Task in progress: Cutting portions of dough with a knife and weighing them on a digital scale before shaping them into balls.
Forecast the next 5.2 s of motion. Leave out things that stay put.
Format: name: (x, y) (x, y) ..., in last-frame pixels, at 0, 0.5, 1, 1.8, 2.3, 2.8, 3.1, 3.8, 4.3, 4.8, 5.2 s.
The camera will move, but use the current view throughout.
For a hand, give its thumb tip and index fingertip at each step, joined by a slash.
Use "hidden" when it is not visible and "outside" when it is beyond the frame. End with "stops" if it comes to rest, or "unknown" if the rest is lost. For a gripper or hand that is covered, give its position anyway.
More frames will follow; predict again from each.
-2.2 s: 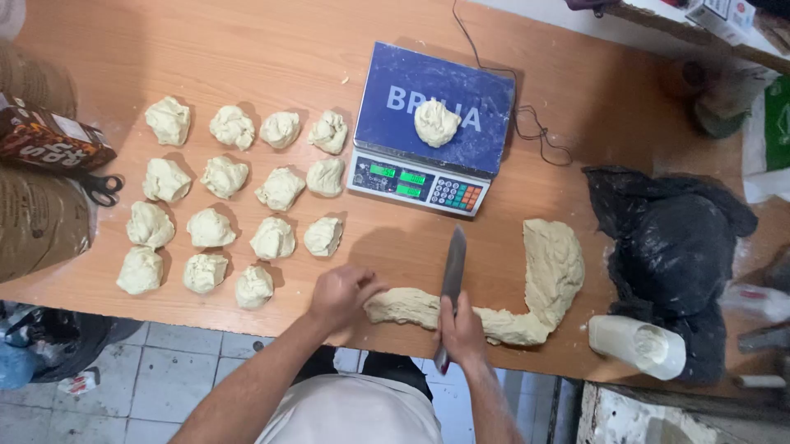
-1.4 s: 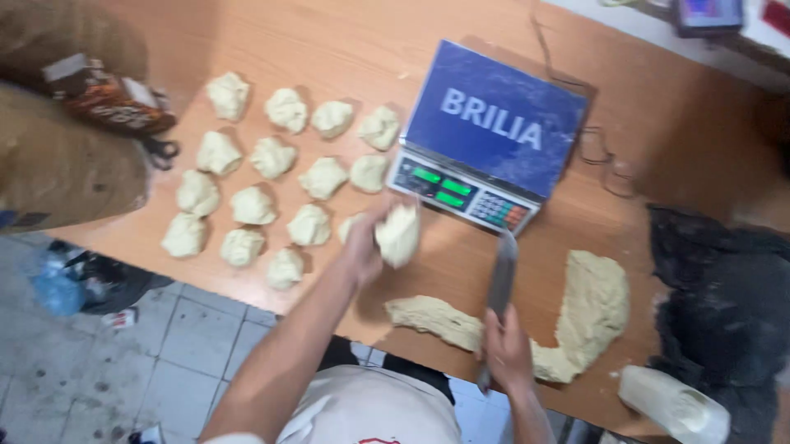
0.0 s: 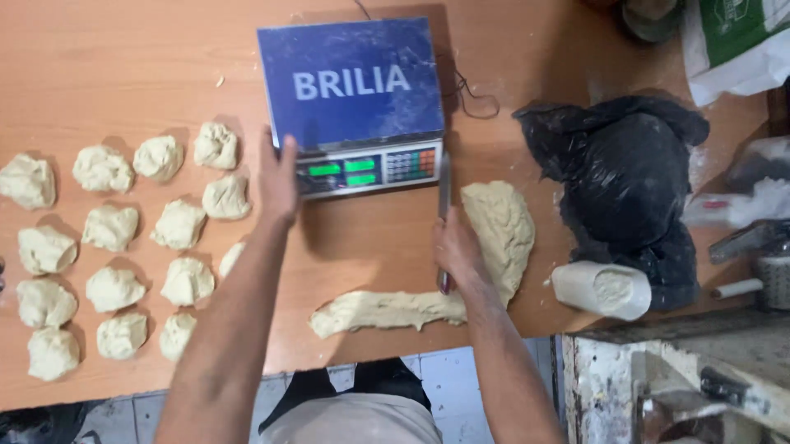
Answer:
kitchen knife: (443, 216) (537, 141) (493, 152) (415, 328) (386, 351) (367, 308) (423, 323) (444, 298) (427, 315) (396, 331) (377, 300)
blue digital scale: (354, 105) (426, 64) (411, 82) (409, 107) stops
long strip of dough: (500, 265) (500, 265) (500, 265) (500, 265) (500, 282) (499, 279) (502, 279) (502, 279) (493, 278) (497, 275) (506, 271)
dough ball: hidden hidden hidden hidden hidden (350, 314) (380, 172) (380, 92) stops
left hand: (290, 138)/(267, 125) (340, 132)/(321, 118) (316, 101)/(313, 96) (369, 335)/(375, 313) (360, 335)/(359, 310) (360, 321)/(361, 301) (388, 187)/(367, 137) (381, 268)/(382, 244) (367, 314)/(372, 290) (367, 307)/(371, 294) (370, 299)/(366, 290)
right hand: (438, 220)/(447, 222) (524, 152)/(523, 156) (489, 154)/(482, 154) (410, 348)/(412, 354) (383, 367)/(394, 368) (371, 329)/(380, 321) (417, 336)/(429, 334) (440, 307)/(448, 304) (421, 328)/(430, 324) (398, 346)/(409, 347) (388, 329)/(392, 326)

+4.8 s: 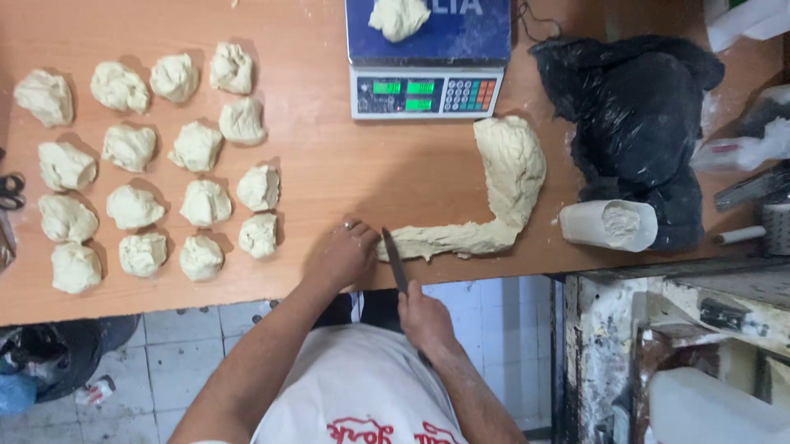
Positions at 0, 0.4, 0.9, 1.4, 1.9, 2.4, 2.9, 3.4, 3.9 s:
kitchen knife: (400, 277) (381, 250) (449, 261) (449, 243) (417, 273) (419, 214) (379, 154) (451, 253) (431, 313)
long strip of dough: (504, 216) (513, 211) (525, 196) (525, 196) (493, 227) (487, 215) stops
dough ball: (399, 16) (399, 16) (399, 16) (399, 16) (399, 16) (399, 16) (291, 47) (281, 69) hidden
left hand: (372, 252)/(376, 239) (375, 244)/(371, 237) (394, 37)/(389, 32) (321, 96)/(316, 87) (364, 257)/(373, 240) (350, 157)/(333, 126) (263, 23)/(291, 10) (300, 68)/(269, 40) (312, 95)/(304, 52)
right hand: (402, 292)/(413, 293) (391, 279)/(395, 276) (442, 273)/(450, 274) (444, 252)/(451, 251) (413, 284)/(420, 286) (412, 224)/(420, 227) (380, 173)/(385, 164) (444, 262)/(449, 267) (427, 321)/(435, 316)

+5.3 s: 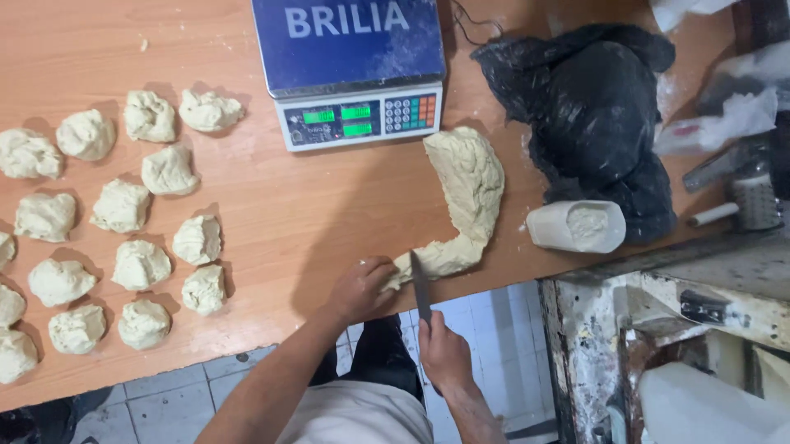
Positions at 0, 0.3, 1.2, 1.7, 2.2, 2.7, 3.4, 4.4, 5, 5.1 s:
kitchen knife: (423, 308) (397, 296) (433, 259) (422, 257) (407, 274) (413, 304) (425, 287) (397, 286) (372, 153) (331, 123)
long strip of dough: (469, 222) (466, 216) (449, 219) (451, 229) (455, 226) (469, 222) (448, 217) stops
dough ball: hidden (375, 282) (313, 55) (313, 55) (313, 55) (313, 55) (313, 55) (313, 55) (313, 55) (285, 63)
left hand: (392, 290)/(394, 269) (382, 292)/(382, 267) (219, 10)/outside (369, 286)/(379, 260) (371, 288)/(375, 277) (386, 288)/(389, 274) (323, 95)/(320, 84) (344, 276)/(338, 260) (271, 115)/(248, 89) (248, 63)/(236, 47)
right hand: (421, 325)/(429, 325) (401, 320)/(410, 314) (427, 272)/(435, 272) (416, 266)/(426, 254) (401, 283)/(412, 282) (415, 325)/(426, 321) (420, 304)/(431, 300) (392, 297)/(403, 299) (359, 160)/(366, 164) (322, 135)/(334, 139)

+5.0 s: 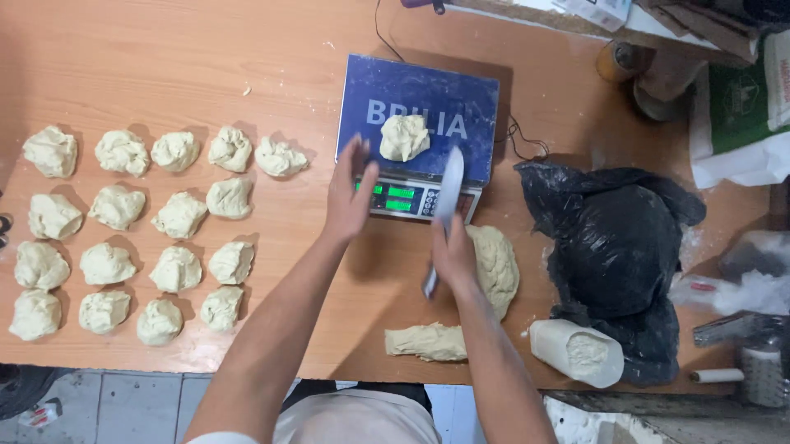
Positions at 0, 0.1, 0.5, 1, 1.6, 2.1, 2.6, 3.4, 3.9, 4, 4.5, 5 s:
kitchen knife: (444, 216) (417, 183) (441, 295) (469, 374) (443, 341) (430, 320) (461, 341) (490, 382) (471, 337) (458, 349) (416, 336) (434, 354)
long strip of dough: (491, 290) (491, 290) (491, 290) (491, 290) (490, 274) (496, 281) (496, 281) (490, 267) (491, 256) (494, 271) (494, 269) (494, 284)
dough ball: (404, 137) (400, 130) (264, 181) (295, 192) stops
dough ball: hidden hidden hidden hidden hidden (414, 308) (383, 203) (414, 128) stops
left hand: (375, 168)/(359, 141) (367, 122)/(356, 105) (272, 178)/(263, 163) (305, 180)/(274, 160) (437, 339)/(438, 303) (377, 333)/(361, 309) (392, 200)/(376, 182) (476, 331)/(462, 317) (393, 316)/(389, 287) (399, 323)/(393, 291) (397, 327)/(399, 302) (389, 265)/(385, 253)
right hand: (433, 220)/(436, 223) (407, 192)/(414, 196) (430, 304)/(436, 305) (459, 382)/(464, 393) (449, 374)/(453, 366) (437, 348)/(437, 343) (457, 354)/(463, 353) (484, 389)/(491, 392) (472, 364)/(478, 365) (461, 359)/(469, 357) (421, 358)/(430, 357) (429, 372)/(439, 373)

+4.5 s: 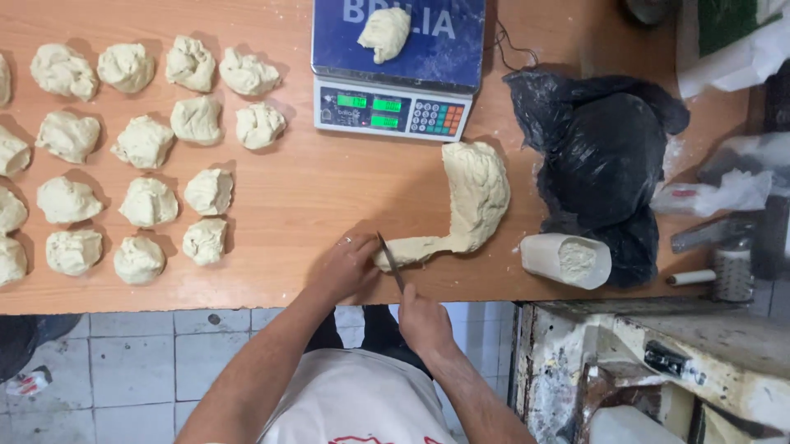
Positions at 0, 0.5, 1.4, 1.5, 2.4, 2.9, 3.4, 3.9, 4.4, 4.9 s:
kitchen knife: (397, 277) (416, 293) (425, 307) (424, 305) (401, 202) (380, 217) (436, 285) (456, 286) (409, 247) (474, 281)
long strip of dough: (473, 205) (472, 216) (465, 216) (464, 216) (455, 212) (455, 212) (455, 212) (493, 208) (498, 195) (490, 195)
dough ball: (384, 33) (384, 33) (384, 33) (384, 33) (384, 33) (266, 148) (266, 167) (266, 182) stops
dough ball: hidden hidden hidden hidden hidden hidden hidden hidden (408, 261) (402, 163)
left hand: (377, 268)/(378, 243) (364, 202)/(359, 189) (375, 272)/(392, 244) (378, 268)/(391, 247) (349, 115)/(330, 79) (243, 126)/(283, 118) (315, 196)/(283, 161) (429, 276)/(434, 257) (418, 271)/(419, 247) (412, 30)/outside
right hand: (402, 298)/(411, 297) (411, 310)/(421, 311) (418, 317)/(430, 316) (417, 317)/(428, 315) (394, 209)/(399, 209) (377, 230)/(381, 228) (430, 293)/(439, 295) (455, 297)/(463, 295) (421, 288)/(427, 273) (468, 294)/(479, 292)

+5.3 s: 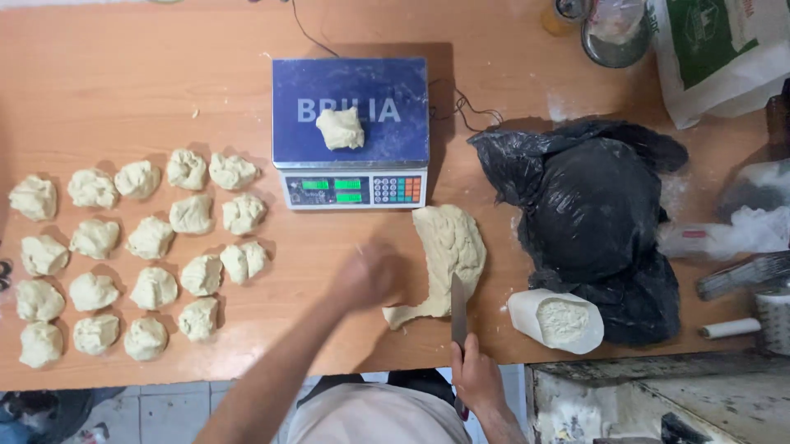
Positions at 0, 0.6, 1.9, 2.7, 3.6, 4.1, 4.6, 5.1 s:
kitchen knife: (459, 333) (448, 350) (436, 309) (447, 311) (391, 305) (417, 325) (440, 330) (414, 321)
small scrap of dough: hidden hidden (355, 162) hidden (379, 275) (376, 279) (374, 285) (371, 292)
left hand: (390, 272)/(397, 260) (409, 315)/(418, 298) (353, 175)/(348, 154) (348, 159)/(332, 134) (378, 290)/(380, 281) (349, 191)/(345, 182) (379, 256)/(381, 238) (371, 298)/(368, 286)
right hand: (453, 347)/(465, 343) (442, 359)/(452, 362) (432, 326)/(443, 323) (443, 323)/(455, 322) (390, 331)/(405, 318) (409, 340)/(422, 337) (435, 341)/(446, 336) (411, 332)/(423, 321)

